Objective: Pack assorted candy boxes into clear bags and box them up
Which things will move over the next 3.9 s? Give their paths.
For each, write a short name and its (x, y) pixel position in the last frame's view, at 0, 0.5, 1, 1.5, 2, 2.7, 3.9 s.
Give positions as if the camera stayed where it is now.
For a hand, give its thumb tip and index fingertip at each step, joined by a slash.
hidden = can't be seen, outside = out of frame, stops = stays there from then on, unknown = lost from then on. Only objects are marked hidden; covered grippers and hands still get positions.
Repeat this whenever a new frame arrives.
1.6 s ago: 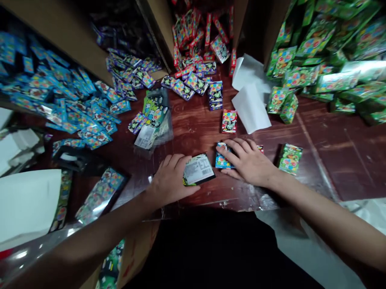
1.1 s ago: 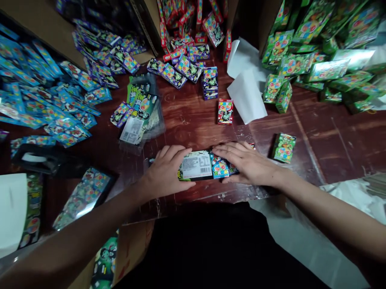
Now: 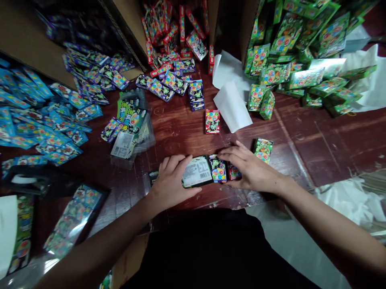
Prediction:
clear bag with green label: (184, 174) (191, 172) (197, 172) (199, 171) (207, 177) (195, 178) (192, 173)
red candy box: (234, 171) (225, 167) (222, 168) hidden hidden hidden hidden
green candy box: (263, 150) (263, 150) (247, 157) (230, 169) (219, 131) hidden hidden
left hand: (198, 187)/(195, 158) (202, 185)/(202, 156) (206, 185)/(206, 156) (207, 184)/(207, 155) (211, 154)/(199, 134) (196, 160)/(191, 149) (196, 146)/(198, 151)
right hand: (224, 183)/(215, 158) (238, 179)/(228, 154) (247, 174)/(240, 149) (232, 183)/(223, 163) (230, 151)/(227, 132) (215, 156)/(208, 150) (212, 148)/(213, 152)

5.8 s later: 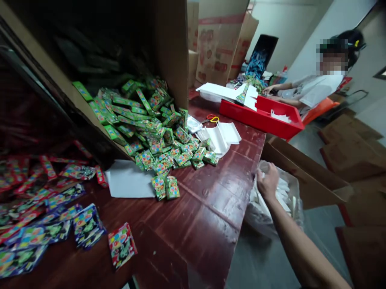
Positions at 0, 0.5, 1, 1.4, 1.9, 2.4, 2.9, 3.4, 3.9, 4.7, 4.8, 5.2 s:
white sticker sheet: hidden (235, 141) (233, 127) outside outside outside outside (188, 267) (187, 263) (184, 262) (184, 258) (185, 262)
right hand: (256, 167)/(263, 161) (236, 137)/(240, 136) (231, 128)/(231, 134) (197, 244)/(190, 253) (167, 251)/(174, 246) (197, 226)/(196, 233) (194, 229)/(200, 227) (189, 227)/(192, 225) (197, 221)/(199, 219) (206, 195)/(201, 213) (204, 203)/(203, 213) (201, 206)/(207, 216)

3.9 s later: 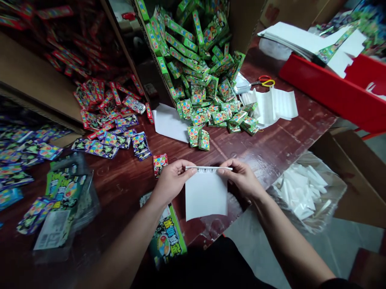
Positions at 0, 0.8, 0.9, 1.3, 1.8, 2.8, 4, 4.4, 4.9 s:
clear bag with green label: (167, 235) (167, 235) (167, 235) (167, 235) (167, 235) (177, 231) (172, 228) (173, 235) (175, 239)
white sticker sheet: (206, 193) (205, 191) (204, 189) (205, 191) (206, 190) (210, 181) stops
left hand: (199, 169)/(196, 168) (196, 165)/(194, 168) (196, 165)/(194, 167) (196, 165)/(193, 166) (197, 164)/(195, 166) (138, 222)/(143, 214) (129, 243)/(122, 220) (124, 241)/(132, 235) (132, 237)/(135, 234)
right hand: (221, 170)/(222, 171) (236, 152)/(225, 167) (233, 158)/(227, 168) (229, 160)/(230, 171) (224, 159)/(221, 145) (139, 220)/(132, 178) (156, 226)/(163, 186) (158, 230)/(155, 194) (146, 234)/(161, 180)

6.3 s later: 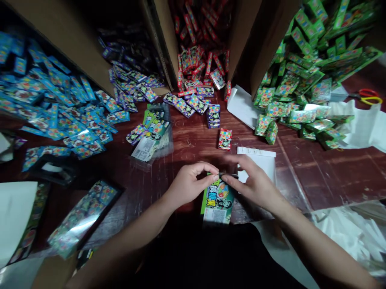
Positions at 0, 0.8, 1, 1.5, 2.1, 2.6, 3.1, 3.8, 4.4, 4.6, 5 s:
clear bag with green label: (218, 200) (108, 205) (106, 210) (93, 220) (115, 217) (75, 234) stops
clear bag filled with candy boxes: (83, 217) (78, 221) (76, 223) (72, 226) hidden hidden hidden hidden hidden hidden hidden
second clear bag with green label: hidden hidden hidden hidden hidden (162, 157) (177, 176) (188, 170) (194, 159) stops
purple candy box: (136, 134) (136, 134) (136, 134) (136, 134) (136, 134) (136, 134) (136, 134) (136, 134) (136, 134) (137, 137) (142, 143)
left hand: (219, 178)/(220, 177) (78, 240)/(70, 202) (75, 243)/(66, 207) (60, 258)/(44, 226) (104, 252)/(66, 225) (132, 185)/(128, 172) (185, 165)/(188, 156) (191, 166)/(194, 163) (129, 142)/(116, 130) (141, 134)/(119, 124) (140, 145)/(121, 119)
right hand: (226, 179)/(224, 167) (136, 173)/(132, 155) (121, 206)/(107, 186) (124, 197)/(113, 195) (80, 198)/(86, 189) (175, 180)/(166, 176) (191, 170)/(184, 157) (197, 155)/(197, 151) (174, 127)/(179, 115) (152, 108)/(149, 93) (141, 102)/(136, 86)

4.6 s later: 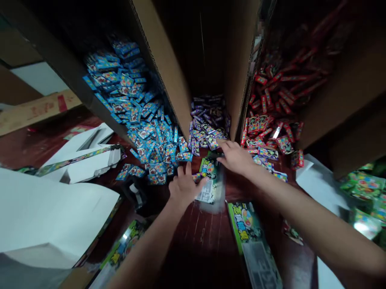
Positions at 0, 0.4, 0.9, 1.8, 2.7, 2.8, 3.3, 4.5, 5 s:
blue candy box: hidden hidden hidden outside outside outside outside (325, 286) (325, 286)
purple candy box: (197, 177) (200, 185) (208, 195) outside outside outside outside outside outside
red candy box: (293, 233) (293, 233) (293, 233) (293, 233) (293, 233) (293, 233) (293, 233) outside outside
green candy box: (366, 226) (366, 226) (366, 226) (366, 226) (366, 226) (366, 226) (366, 226) (379, 224) outside
purple candy box: hidden (212, 133) (220, 162) stops
left hand: (205, 179)/(189, 164) (199, 189)/(194, 163) (182, 170)/(181, 149) outside outside/(350, 273) outside/(348, 273) outside/(328, 264) outside outside
right hand: (220, 159)/(220, 145) (208, 148)/(208, 135) (217, 204)/(198, 179) outside outside outside outside/(382, 259) outside outside

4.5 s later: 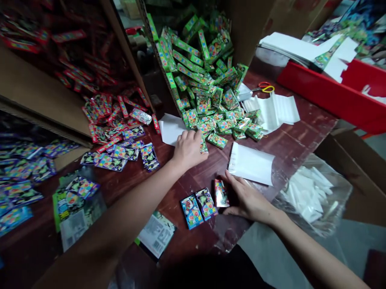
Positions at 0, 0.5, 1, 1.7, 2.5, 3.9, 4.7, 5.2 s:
second clear bag with green label: (154, 231) (154, 231) (154, 231) (154, 231) (155, 244) (134, 270) (133, 267) (152, 245)
blue candy box: (192, 212) (192, 212) (192, 212) (192, 212) (192, 212) (148, 244) (162, 245) (176, 228)
purple candy box: (206, 204) (206, 204) (206, 204) (206, 204) (206, 204) (206, 204) (206, 204) (198, 207)
red candy box: (221, 193) (231, 192) (227, 190) (221, 187) (221, 187) (221, 187) (221, 187) hidden
green candy box: (203, 145) (222, 174) (254, 201) (254, 199) hidden (216, 211) (216, 211) hidden
left hand: (207, 153)/(202, 133) (227, 187)/(226, 159) (261, 221)/(261, 177) (144, 246)/(175, 213) (165, 260)/(158, 225) (149, 280)/(139, 244) (153, 275)/(141, 238) (163, 260)/(155, 226)
right hand: (225, 212)/(227, 171) (230, 198)/(242, 186) (263, 221)/(253, 184) (261, 217)/(256, 201) (209, 231)/(193, 199) (167, 253)/(143, 234) (175, 252)/(149, 235) (205, 226)/(190, 204)

